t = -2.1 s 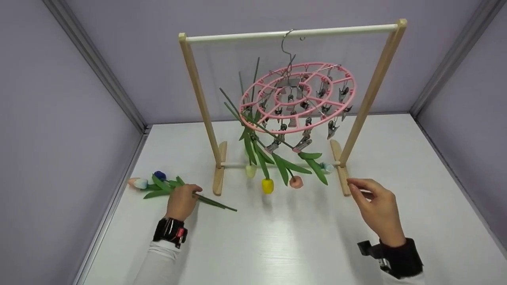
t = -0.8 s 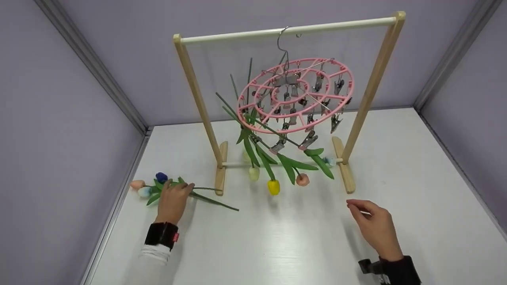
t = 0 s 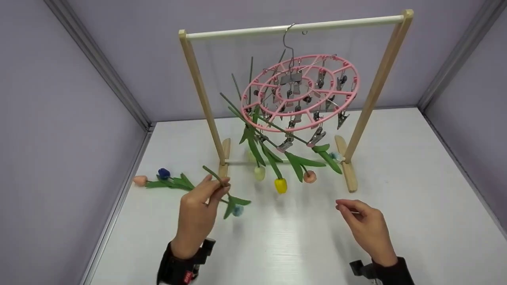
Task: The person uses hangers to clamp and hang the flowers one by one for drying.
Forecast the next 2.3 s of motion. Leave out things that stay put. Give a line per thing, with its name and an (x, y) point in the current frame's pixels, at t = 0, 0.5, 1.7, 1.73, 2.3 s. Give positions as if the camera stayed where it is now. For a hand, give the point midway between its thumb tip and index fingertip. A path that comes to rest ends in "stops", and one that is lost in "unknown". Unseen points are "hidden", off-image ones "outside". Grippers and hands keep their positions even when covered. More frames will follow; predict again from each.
light blue tulip: (227, 195) (264, 194) (291, 186) (291, 187) (286, 185)
left hand: (231, 182) (277, 186) (299, 187) (299, 187) (298, 183)
right hand: (337, 202) (303, 208) (342, 146) (344, 139) (338, 108)

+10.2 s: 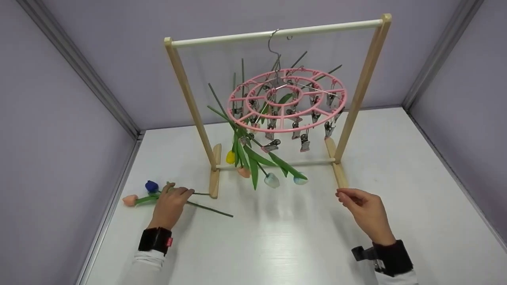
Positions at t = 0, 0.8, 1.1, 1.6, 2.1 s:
peach pink tulip: (165, 196) (188, 185) (218, 197) (260, 204) (273, 200)
left hand: (190, 191) (191, 174) (219, 184) (263, 190) (270, 178)
right hand: (337, 191) (326, 197) (313, 202) (286, 209) (280, 205)

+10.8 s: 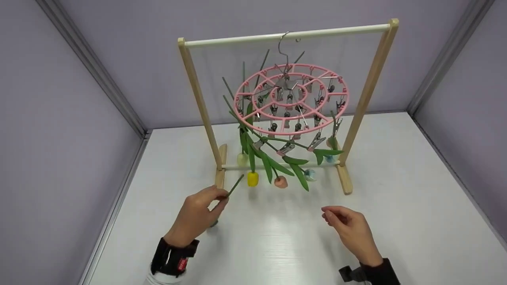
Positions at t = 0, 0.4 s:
dark blue tulip: (223, 201) (246, 202)
left hand: (229, 197) (249, 197)
right hand: (323, 208) (309, 214)

